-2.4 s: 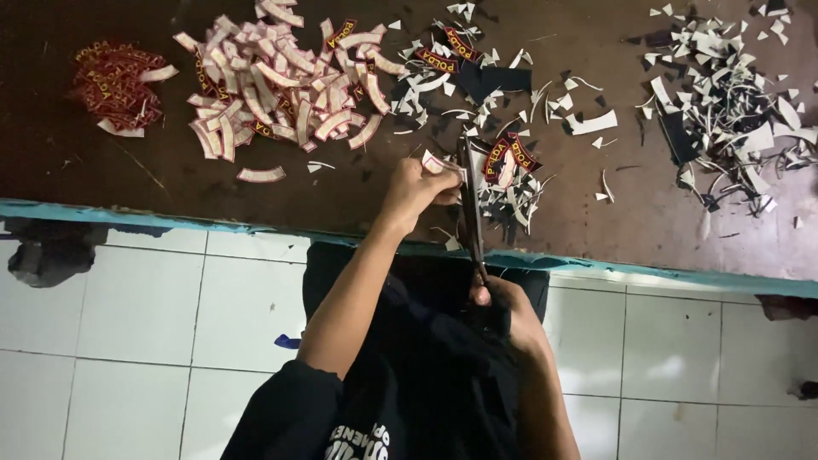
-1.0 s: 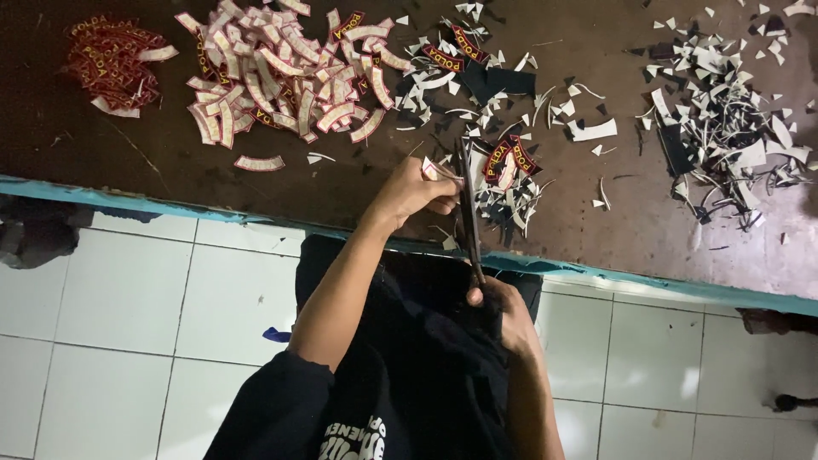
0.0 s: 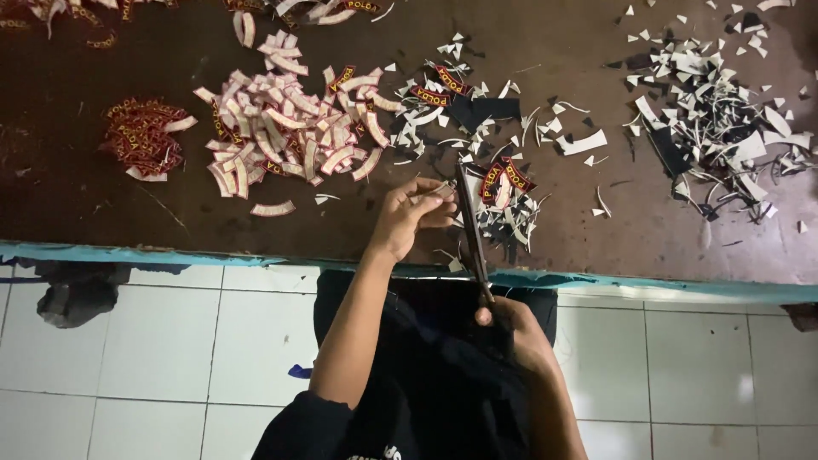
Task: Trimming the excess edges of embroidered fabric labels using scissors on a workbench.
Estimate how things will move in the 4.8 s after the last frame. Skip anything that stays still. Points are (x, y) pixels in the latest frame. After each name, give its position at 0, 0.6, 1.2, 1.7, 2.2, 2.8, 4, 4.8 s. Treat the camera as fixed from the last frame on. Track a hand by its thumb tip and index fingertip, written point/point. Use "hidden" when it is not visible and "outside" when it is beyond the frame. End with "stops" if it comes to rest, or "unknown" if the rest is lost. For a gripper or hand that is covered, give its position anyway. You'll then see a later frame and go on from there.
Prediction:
curved red and white embroidered label: (437, 194) (422, 183) (443, 200) (450, 208) (450, 211) (447, 209) (437, 181) (455, 189)
left hand: (443, 198)/(445, 185) (432, 194)/(427, 179) (450, 196)/(453, 186) (456, 213)/(458, 205) (451, 214)/(459, 211) (455, 211)/(460, 210) (443, 191)/(437, 173) (453, 202)/(441, 178)

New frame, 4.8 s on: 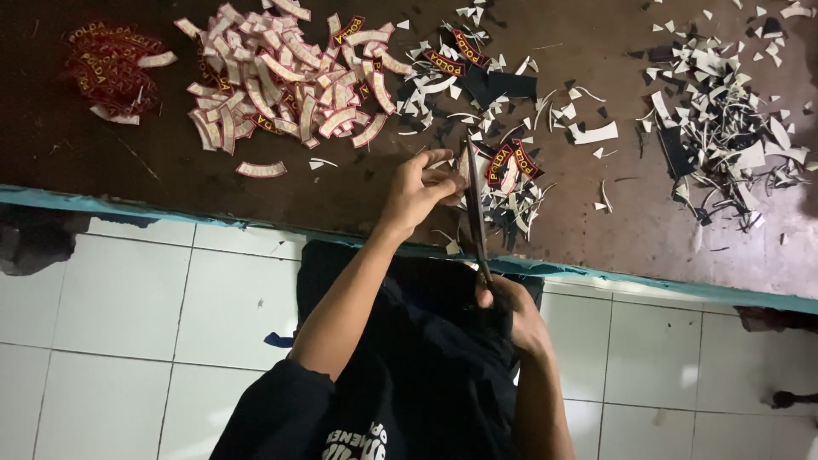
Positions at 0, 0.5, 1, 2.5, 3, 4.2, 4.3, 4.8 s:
curved red and white embroidered label: (464, 167) (465, 166) (465, 172) (464, 188) (465, 190) (477, 197) (476, 197) (469, 185)
left hand: (461, 181)/(449, 154) (463, 178)/(446, 151) (459, 192)/(456, 164) (464, 188)/(462, 182) (467, 188)/(464, 186) (469, 188)/(471, 189) (469, 187)/(472, 188) (469, 178)/(466, 167)
right hand: (473, 295)/(472, 302) (471, 299)/(476, 305) (464, 290)/(468, 301) (467, 294)/(471, 300) (461, 293)/(466, 298) (467, 287)/(474, 299) (463, 287)/(472, 300) (458, 272)/(469, 297)

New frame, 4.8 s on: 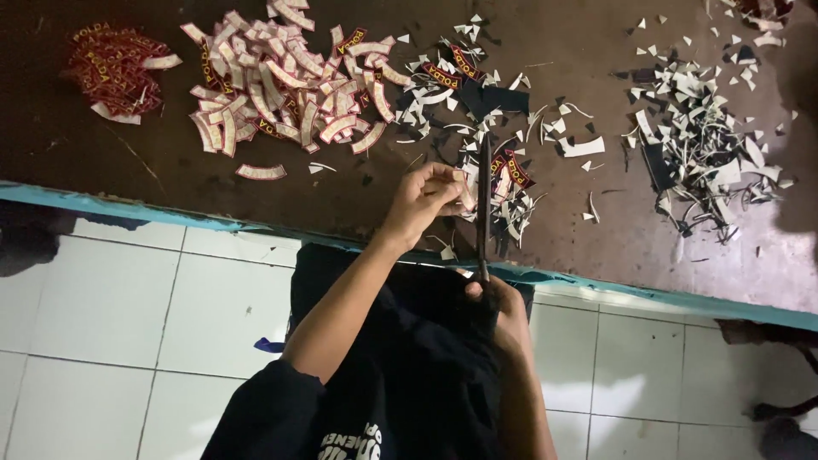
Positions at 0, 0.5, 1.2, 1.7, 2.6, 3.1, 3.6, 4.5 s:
large dark metal scissors: (483, 226) (487, 225) (524, 233) (515, 232) (482, 231) (479, 233) (476, 233) (485, 233)
curved red and white embroidered label: (464, 193) (426, 160) (417, 158) stops
curved red and white embroidered label: (496, 171) (496, 171) (493, 164) (487, 129) (461, 187) (460, 188) (457, 190) (450, 167)
left hand: (464, 186)/(461, 175) (440, 180)/(421, 138) (491, 181)/(486, 163) (486, 131)/(483, 123) (462, 191)/(466, 188) (465, 193)/(467, 195) (463, 192)/(466, 195) (458, 179)/(451, 163)
right hand: (454, 275)/(463, 300) (468, 281)/(473, 300) (498, 288)/(491, 302) (489, 291)/(487, 303) (469, 298)/(470, 307) (466, 301)/(469, 309) (465, 302)/(470, 311) (477, 297)/(470, 306)

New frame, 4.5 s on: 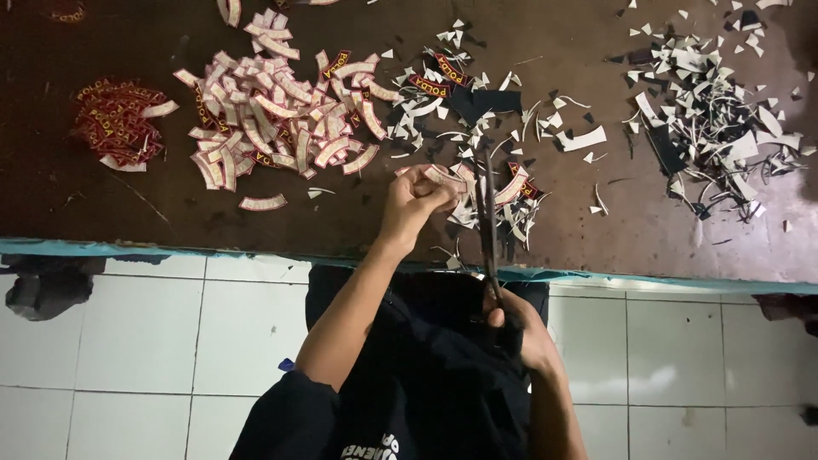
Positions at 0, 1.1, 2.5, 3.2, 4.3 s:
large dark metal scissors: (488, 240) (476, 237) (475, 240) (472, 232) (481, 238)
curved red and white embroidered label: (445, 179) (442, 185) (461, 182) (460, 183) (466, 201)
left hand: (455, 190)/(447, 174) (458, 194)/(448, 175) (460, 189)/(438, 170) (459, 192)/(438, 176) (469, 192)/(467, 191)
right hand: (486, 306)/(482, 314) (468, 306)/(482, 317) (472, 308)/(479, 316) (465, 298)/(469, 307) (468, 306)/(470, 308)

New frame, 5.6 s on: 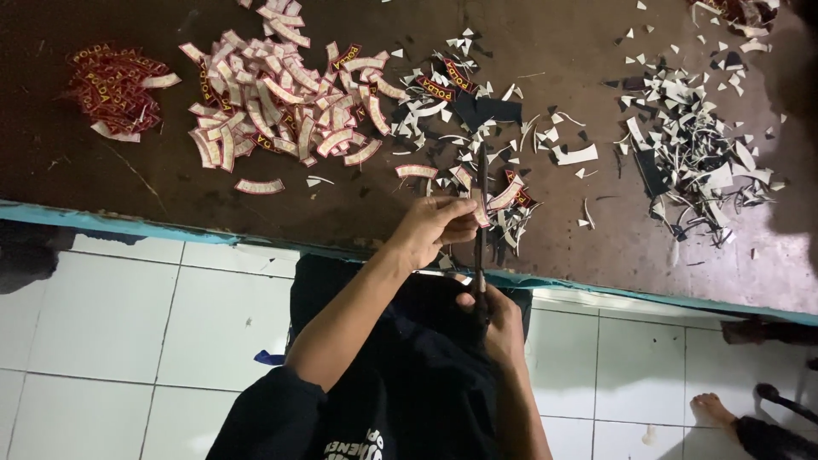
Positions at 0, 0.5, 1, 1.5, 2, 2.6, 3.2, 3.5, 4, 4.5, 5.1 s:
large dark metal scissors: (481, 243) (498, 239) (512, 246) (521, 251) (518, 259) (487, 262) stops
curved red and white embroidered label: (417, 170) (420, 173) (370, 152) stops
curved red and white embroidered label: (479, 210) (423, 189) (378, 160) stops
curved red and white embroidered label: (464, 179) (464, 179) (464, 179) (456, 164) (451, 180) (467, 213) (472, 220) stops
left hand: (474, 203)/(476, 205) (418, 182)/(417, 177) (430, 170)/(439, 154) (458, 165)/(451, 162) (442, 172)/(450, 169) (470, 210)/(473, 212) (483, 217)/(483, 214) (477, 223)/(482, 216) stops
right hand: (450, 284)/(461, 306) (461, 290)/(474, 314) (475, 301)/(481, 309) (482, 311)/(484, 310) (504, 325)/(496, 335) (489, 345)/(480, 344) (494, 350)/(487, 347) (497, 348)/(489, 348) (493, 346)/(490, 349) (496, 351)/(490, 349) (490, 346)/(491, 348)

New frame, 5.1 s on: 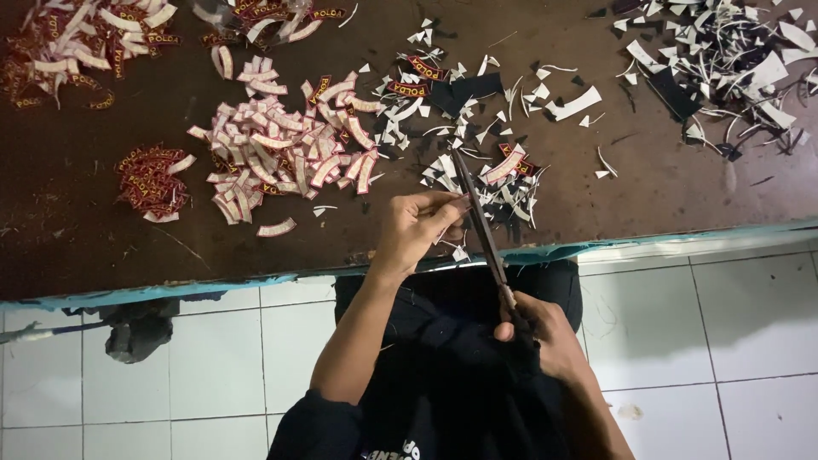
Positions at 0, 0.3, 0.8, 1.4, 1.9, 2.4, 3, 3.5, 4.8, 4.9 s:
large dark metal scissors: (489, 247) (490, 245) (508, 243) (476, 258) (503, 244) (475, 265) (471, 257) (475, 258) (476, 274) (474, 273)
curved red and white embroidered label: (455, 210) (455, 209) (440, 192) (432, 197) (422, 196) (417, 192) (421, 195) (422, 203) (409, 205) (408, 205)
left hand: (459, 209)/(467, 200) (460, 207)/(467, 199) (436, 194)/(427, 181) (448, 203)/(447, 196) (437, 193)/(440, 191) (431, 189)/(434, 182) (434, 202)/(438, 196) (438, 210)/(441, 216) (432, 210)/(432, 198) (429, 210)/(430, 199)
right hand: (498, 329)/(512, 330) (493, 320)/(506, 327) (500, 321)/(509, 327) (492, 339)/(499, 341) (510, 327)/(505, 334) (515, 359)/(512, 362) (498, 345)/(504, 350) (500, 345)/(509, 348) (508, 367)/(511, 362) (503, 362)/(513, 358)

